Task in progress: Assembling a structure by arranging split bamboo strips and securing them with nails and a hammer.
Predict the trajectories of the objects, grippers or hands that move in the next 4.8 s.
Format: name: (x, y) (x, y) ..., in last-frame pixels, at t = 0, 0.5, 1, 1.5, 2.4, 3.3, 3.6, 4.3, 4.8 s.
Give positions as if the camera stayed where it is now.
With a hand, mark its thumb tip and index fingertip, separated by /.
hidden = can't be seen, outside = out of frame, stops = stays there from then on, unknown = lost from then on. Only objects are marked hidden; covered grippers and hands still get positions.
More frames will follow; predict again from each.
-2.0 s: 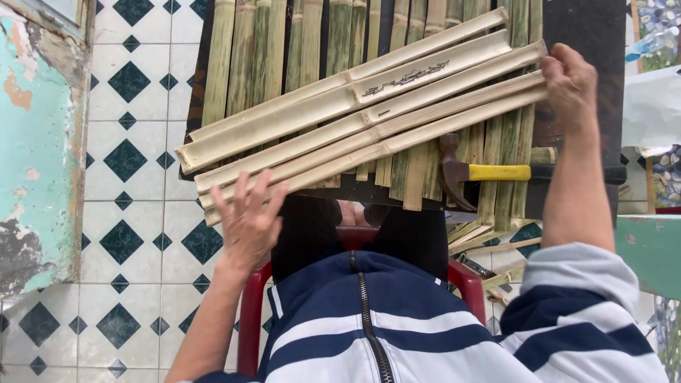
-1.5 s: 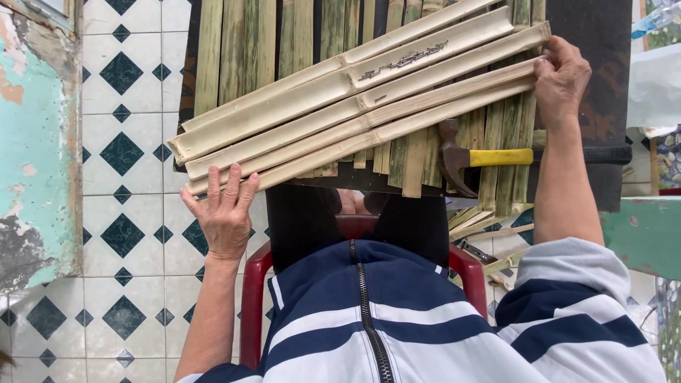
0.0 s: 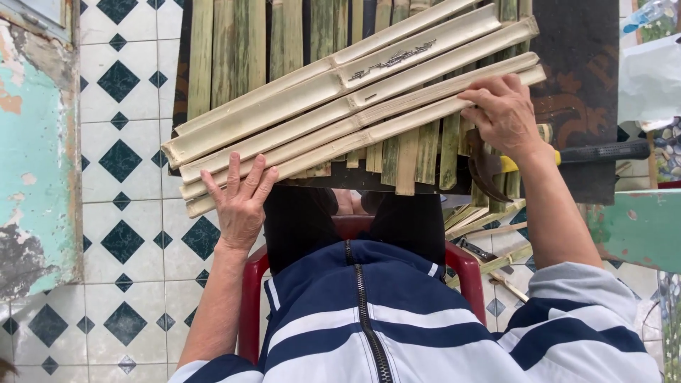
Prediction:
left hand: (261, 179)/(278, 167) (260, 187)/(273, 174) (316, 148)/(319, 137) (317, 133)/(323, 124) (316, 85)/(315, 70) (321, 96)/(326, 79) (315, 95)/(326, 78) (341, 127)/(338, 119) (336, 118)/(334, 115)
right hand: (463, 109)/(461, 96) (449, 117)/(451, 104) (408, 106)/(407, 98) (411, 85)/(408, 82) (407, 64)/(406, 64) (397, 67)/(394, 66) (392, 64)/(390, 62) (386, 119)/(387, 115) (377, 117)/(379, 110)

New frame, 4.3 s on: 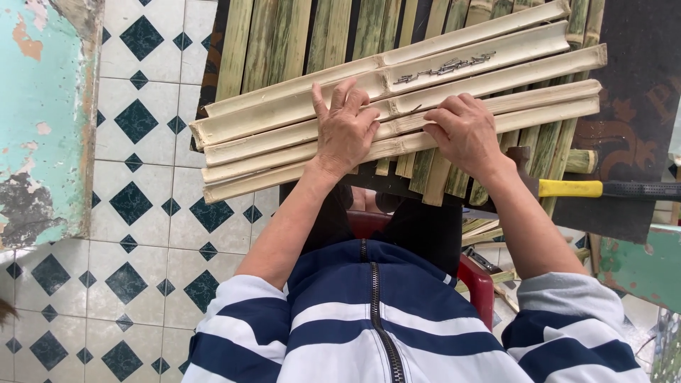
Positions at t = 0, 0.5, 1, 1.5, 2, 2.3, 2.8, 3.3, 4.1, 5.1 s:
left hand: (376, 126)/(375, 118) (372, 116)/(371, 113) (364, 111)/(365, 110) (359, 119)/(360, 111) (353, 122)/(357, 111) (364, 130)/(363, 119) (376, 145)/(365, 123) (382, 135)/(373, 114) (392, 89)/(384, 51) (391, 88)/(382, 53)
right hand: (425, 124)/(428, 121) (416, 121)/(420, 115) (416, 124)/(421, 119) (415, 125)/(420, 119) (415, 126)/(421, 119) (415, 128)/(423, 127) (412, 146)/(420, 138) (413, 150)/(422, 137) (416, 99)/(419, 105) (417, 82)/(422, 75)

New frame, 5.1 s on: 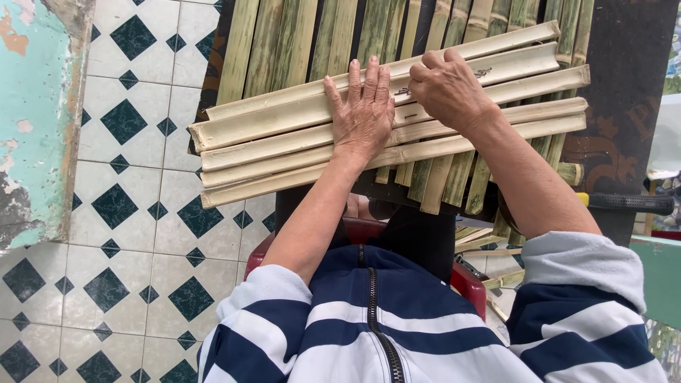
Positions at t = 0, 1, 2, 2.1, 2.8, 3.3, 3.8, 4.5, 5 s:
left hand: (393, 98)/(387, 63) (394, 99)/(386, 63) (393, 97)/(386, 62) (393, 98)/(387, 63) (394, 99)/(386, 63) (393, 98)/(386, 64) (394, 98)/(385, 64) (395, 98)/(384, 63) (394, 98)/(397, 76)
right hand: (419, 93)/(423, 87) (409, 87)/(420, 85) (421, 96)/(429, 103) (427, 96)/(432, 103) (409, 86)/(423, 89) (402, 88)/(407, 84) (404, 86)/(414, 87) (402, 87)/(406, 85) (417, 84)/(420, 88)

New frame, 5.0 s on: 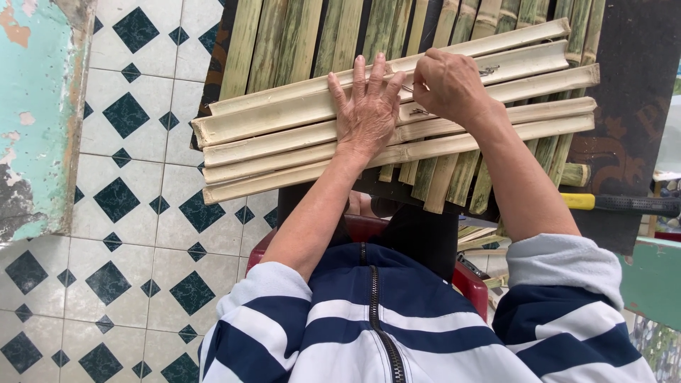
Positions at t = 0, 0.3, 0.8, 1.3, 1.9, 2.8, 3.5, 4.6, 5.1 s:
pile of small nails: (453, 80) (453, 80) (453, 80) (453, 80) (480, 77) (458, 80) (446, 81) (433, 83) (438, 82)
left hand: (398, 94)/(402, 72) (399, 83)/(406, 87) (393, 84)/(398, 83) (408, 101)/(403, 114) (416, 76)/(418, 83) (431, 83)/(419, 80) (416, 79)/(411, 81) (403, 74)/(401, 83) (425, 92)/(418, 96)
right hand: (422, 80)/(426, 84) (436, 102)/(439, 106) (439, 92)/(442, 98) (439, 96)/(442, 101) (485, 70)/(484, 75) (467, 73)/(467, 73) (464, 71)/(463, 76) (452, 84)/(456, 94) (439, 95)/(440, 92)

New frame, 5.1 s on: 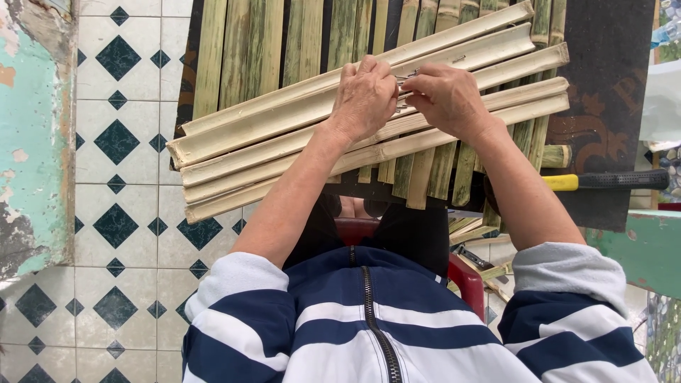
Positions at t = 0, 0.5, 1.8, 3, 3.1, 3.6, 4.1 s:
pile of small nails: (403, 80) (406, 78) (405, 80) (407, 80) (407, 80) (419, 67) (419, 67)
left hand: (393, 91)/(386, 96) (376, 82)/(379, 89) (373, 77)/(384, 84) (379, 78)/(383, 80) (383, 73)/(384, 78) (393, 87)/(390, 91) (390, 110)/(391, 113)
right hand: (406, 92)/(407, 90) (403, 95)/(409, 96) (401, 86)/(404, 82) (411, 77)/(412, 82) (408, 76)/(409, 81) (415, 88)/(422, 96) (420, 87)/(424, 94)

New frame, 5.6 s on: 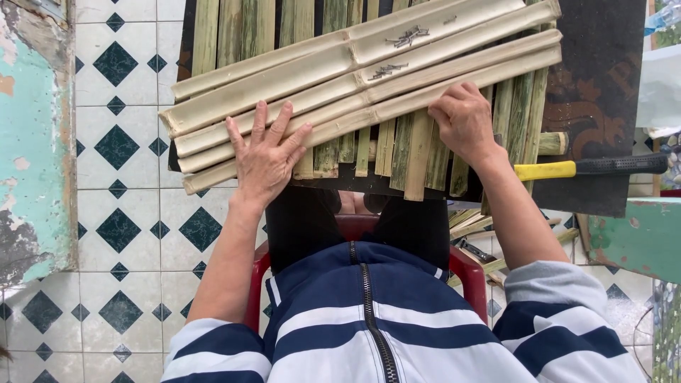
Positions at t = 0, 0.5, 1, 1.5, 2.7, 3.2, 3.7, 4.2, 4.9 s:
narrow split bamboo strip: (343, 36) (338, 6) (336, 5) (336, 5) (347, 39) (347, 65) (346, 66) (344, 72) (345, 72)
wide split bamboo strip: (348, 56) (344, 26) (341, 25) (341, 25) (349, 61) (349, 84) (348, 87) (346, 92) (348, 93)
medium split bamboo strip: (362, 79) (357, 48) (355, 49) (355, 49) (363, 84) (363, 107) (362, 110) (361, 115) (362, 116)
thin split bamboo strip: (369, 96) (365, 66) (363, 67) (363, 67) (369, 103) (369, 126) (368, 128) stops
thin split bamboo strip: (375, 114) (371, 85) (370, 86) (370, 86) (374, 120) (374, 142) (372, 144) (372, 149) (373, 150)
left hand: (307, 144)/(312, 122) (305, 119)/(309, 91) (305, 123)/(308, 96) (345, 88)/(331, 41) (358, 73)/(343, 40) (357, 99)/(342, 65) (356, 101)/(341, 68) (356, 108)/(341, 73) (357, 110)/(344, 72)
right hand: (429, 107)/(434, 110) (421, 88)/(421, 94) (414, 116)/(409, 108) (397, 33)/(404, 38) (442, 65)/(451, 60) (437, 90)/(450, 85) (431, 95)/(446, 90) (419, 106)/(428, 104) (416, 94)/(422, 68)

